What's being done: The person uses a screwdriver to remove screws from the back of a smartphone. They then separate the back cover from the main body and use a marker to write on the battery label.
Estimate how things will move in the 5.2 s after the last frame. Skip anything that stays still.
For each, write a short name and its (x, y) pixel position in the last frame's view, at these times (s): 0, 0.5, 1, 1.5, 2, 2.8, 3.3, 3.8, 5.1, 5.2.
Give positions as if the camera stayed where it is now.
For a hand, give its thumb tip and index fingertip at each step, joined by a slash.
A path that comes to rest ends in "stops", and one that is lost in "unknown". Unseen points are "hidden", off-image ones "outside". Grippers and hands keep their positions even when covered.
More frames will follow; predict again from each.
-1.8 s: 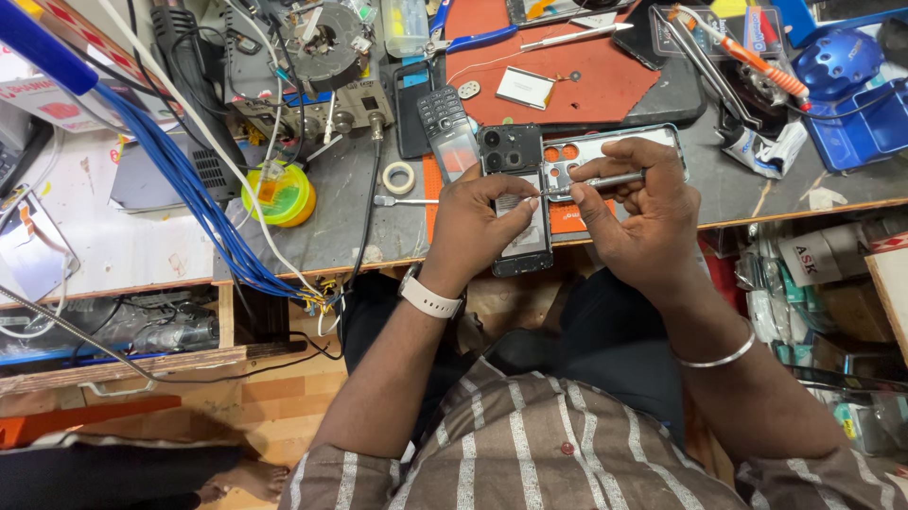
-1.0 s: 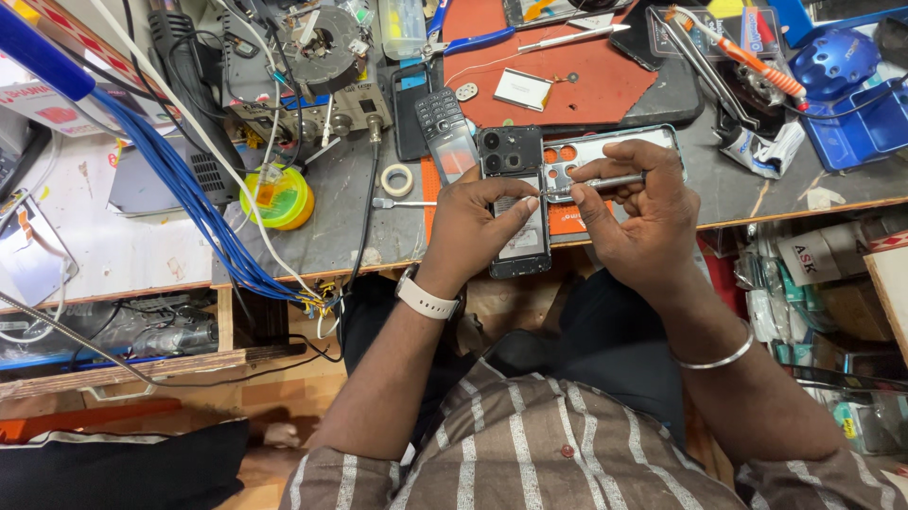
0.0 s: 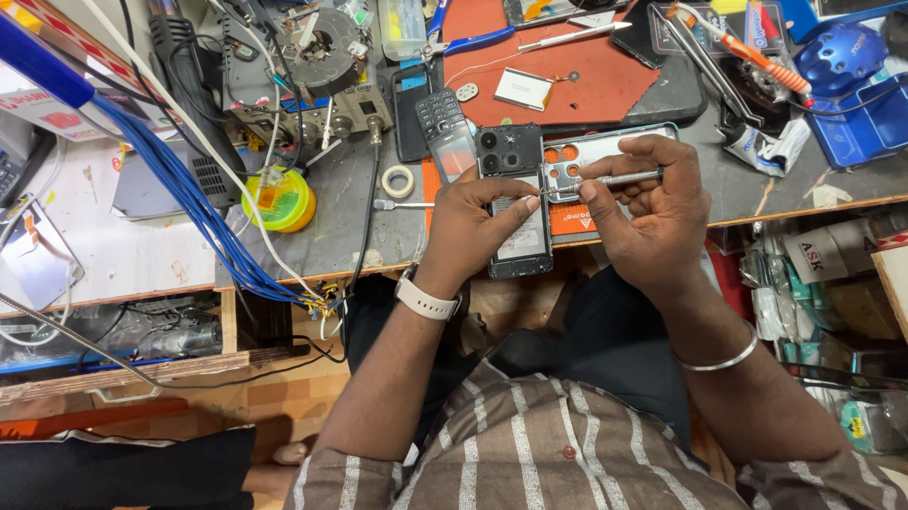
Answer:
silver precision screwdriver: (607, 181) (604, 183) (605, 182) (610, 180) (623, 169) (560, 123) (551, 119) (545, 116) (527, 110) (513, 117)
right hand: (589, 185)/(625, 148) (587, 187)/(620, 149) (588, 187)/(622, 148) (588, 185)/(626, 147) (599, 176)/(645, 134) (549, 132)/(574, 91) (539, 124)/(559, 82) (521, 126)/(546, 80) (499, 120)/(515, 67) (495, 138)/(505, 78)

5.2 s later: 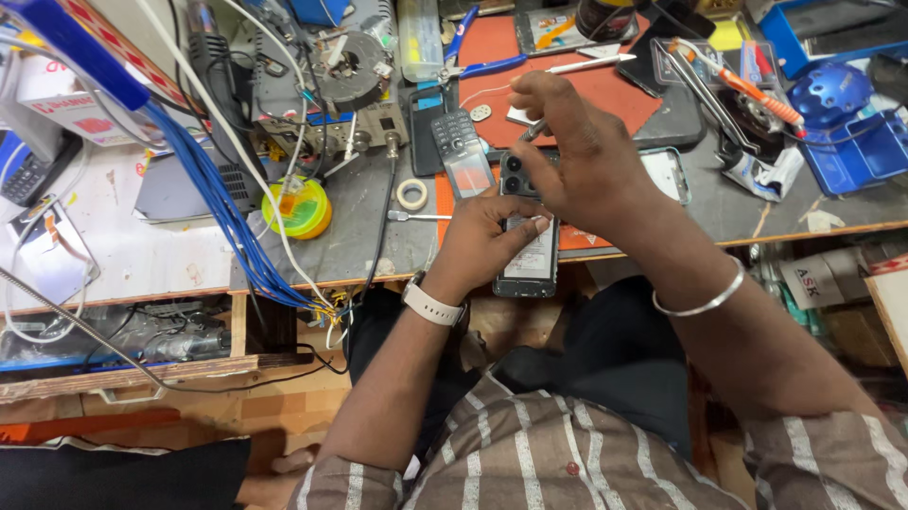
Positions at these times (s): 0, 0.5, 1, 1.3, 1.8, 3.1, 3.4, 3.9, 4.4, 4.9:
black smartphone with exposed battery: (528, 222) (526, 222) (518, 213) (521, 211) (521, 211) (501, 189) (503, 187) (513, 180) stops
silver precision screwdriver: (533, 132) (528, 131) (603, 154) (608, 190) (607, 195) (600, 235) (596, 230) (606, 232) (614, 226) (611, 226)
left hand: (544, 224)/(544, 212) (540, 226)/(540, 212) (535, 214)/(530, 204) (538, 215)/(534, 205) (538, 216)/(535, 205) (518, 217)/(501, 161) (523, 218)/(504, 156) (546, 252)/(547, 207) (542, 254)/(552, 203) (540, 255)/(552, 200)
right hand: (515, 151)/(530, 96) (512, 148)/(528, 95) (580, 161)/(617, 114) (591, 200)/(624, 154) (588, 204)/(622, 160) (593, 239)/(622, 206) (582, 242)/(607, 208) (582, 244)/(609, 218) (584, 230)/(622, 202) (584, 233)/(623, 202)

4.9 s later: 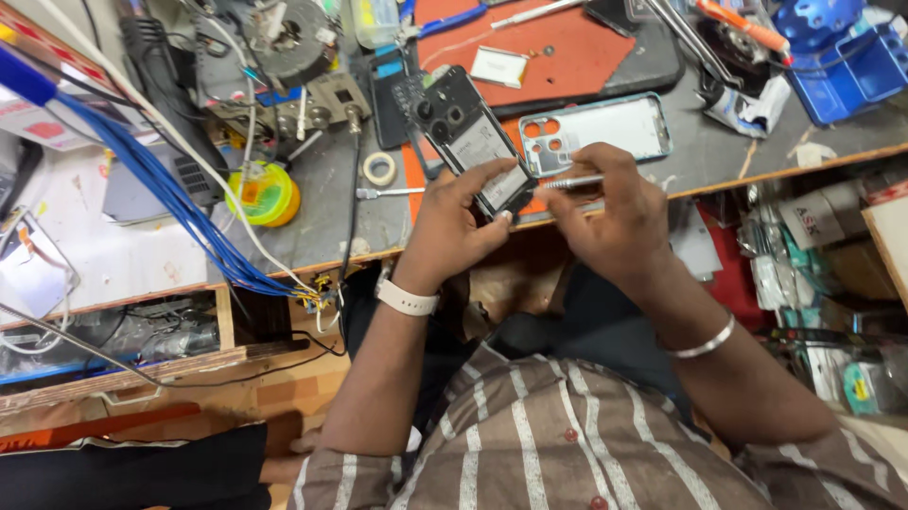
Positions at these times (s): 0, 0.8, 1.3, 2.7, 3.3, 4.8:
silver precision screwdriver: (573, 181) (693, 148) (727, 149) (580, 182) (580, 184) (566, 213)
left hand: (506, 220)/(511, 161) (509, 215)/(508, 148) (507, 213)/(506, 153) (507, 203)/(504, 190) (510, 202)/(506, 187) (496, 229)/(503, 161)
right hand: (547, 192)/(583, 154) (669, 146)/(721, 120) (707, 148)/(756, 122) (566, 186)/(601, 145) (566, 189)/(606, 147) (541, 215)/(563, 195)

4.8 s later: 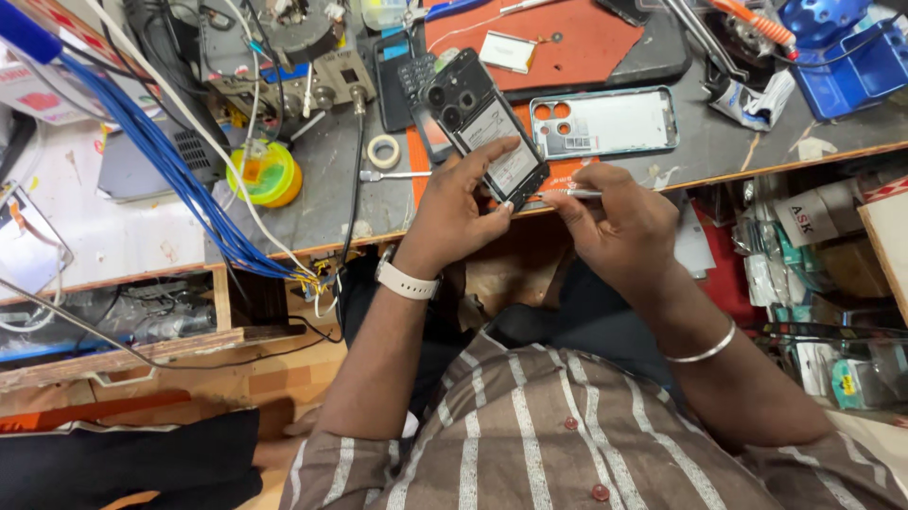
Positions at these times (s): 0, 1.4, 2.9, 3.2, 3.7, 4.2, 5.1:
silver precision screwdriver: (576, 194) (740, 134) (589, 167) (593, 168) (583, 179) (591, 177) (564, 209)
left hand: (502, 212)/(512, 144) (515, 192)/(508, 162) (513, 187)/(512, 171) (511, 183)/(512, 168) (513, 185)/(513, 172) (510, 182)/(513, 169) (509, 178)/(513, 169)
right hand: (551, 196)/(573, 176) (725, 132)/(775, 107) (576, 176)/(608, 132) (580, 176)/(615, 133) (571, 187)/(601, 150) (580, 184)/(615, 144) (554, 215)/(574, 180)

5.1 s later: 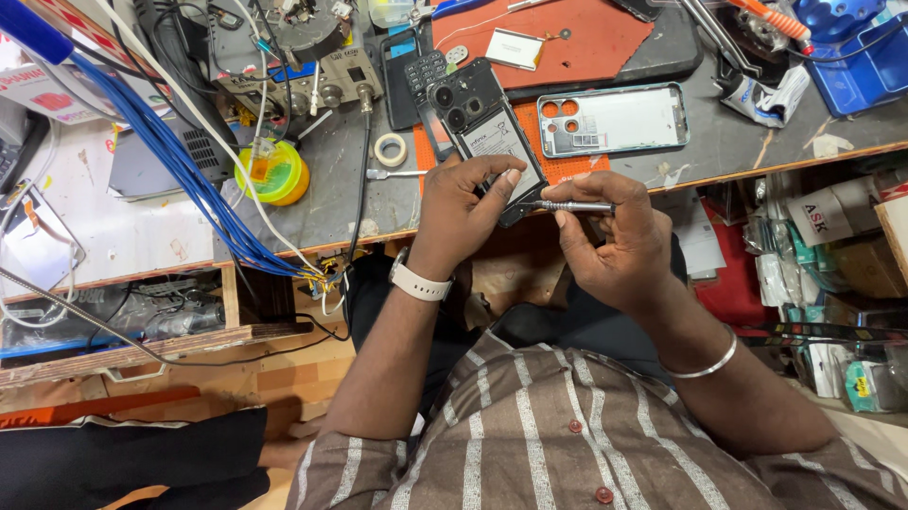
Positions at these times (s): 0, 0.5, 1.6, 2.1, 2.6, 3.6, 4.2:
black smartphone with exposed battery: (491, 142) (488, 143) (471, 138) (471, 136) (469, 136) (474, 135) (478, 136)
silver precision screwdriver: (572, 207) (565, 210) (541, 188) (537, 188) (538, 191) (564, 161) (564, 161)
left hand: (516, 175)/(520, 166) (515, 176)/(520, 167) (500, 160)/(502, 148) (500, 161)/(500, 152) (504, 166)/(502, 155) (507, 173)/(506, 158) (512, 171)/(510, 159)
right hand: (562, 213)/(582, 178) (555, 216)/(570, 183) (539, 196)/(531, 145) (537, 201)/(539, 157) (526, 212)/(539, 166) (552, 170)/(579, 126) (552, 169)/(579, 128)

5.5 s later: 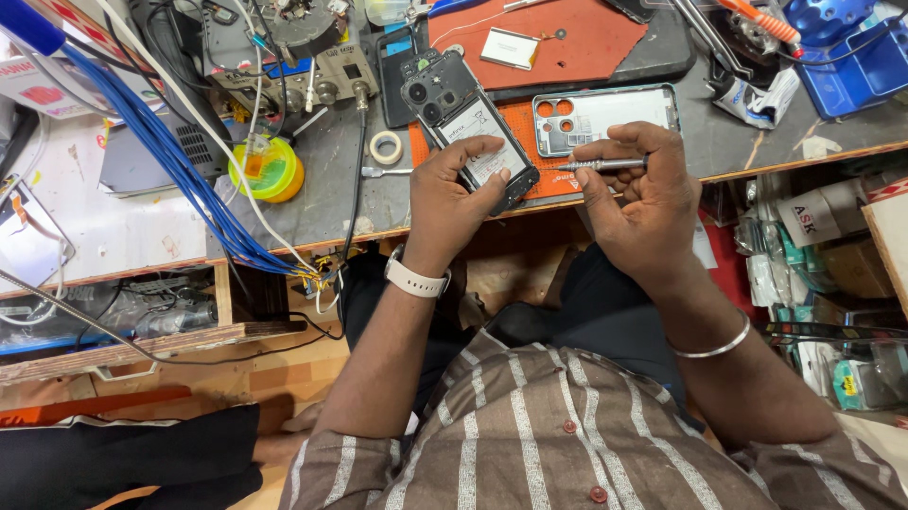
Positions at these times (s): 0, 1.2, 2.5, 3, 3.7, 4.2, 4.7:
silver precision screwdriver: (596, 164) (589, 155) (566, 158) (757, 116) (727, 123) (585, 155) (587, 153)
left hand: (503, 174)/(498, 143) (502, 174)/(494, 146) (503, 188)/(495, 137) (510, 188)/(499, 119) (513, 181)/(507, 166) (513, 189)/(511, 171) (514, 186)/(508, 175)
right hand: (583, 172)/(614, 138) (564, 165)/(590, 121) (535, 164)/(541, 186) (745, 109)/(782, 93) (718, 118)/(759, 98) (581, 160)/(610, 123) (583, 159)/(610, 121)

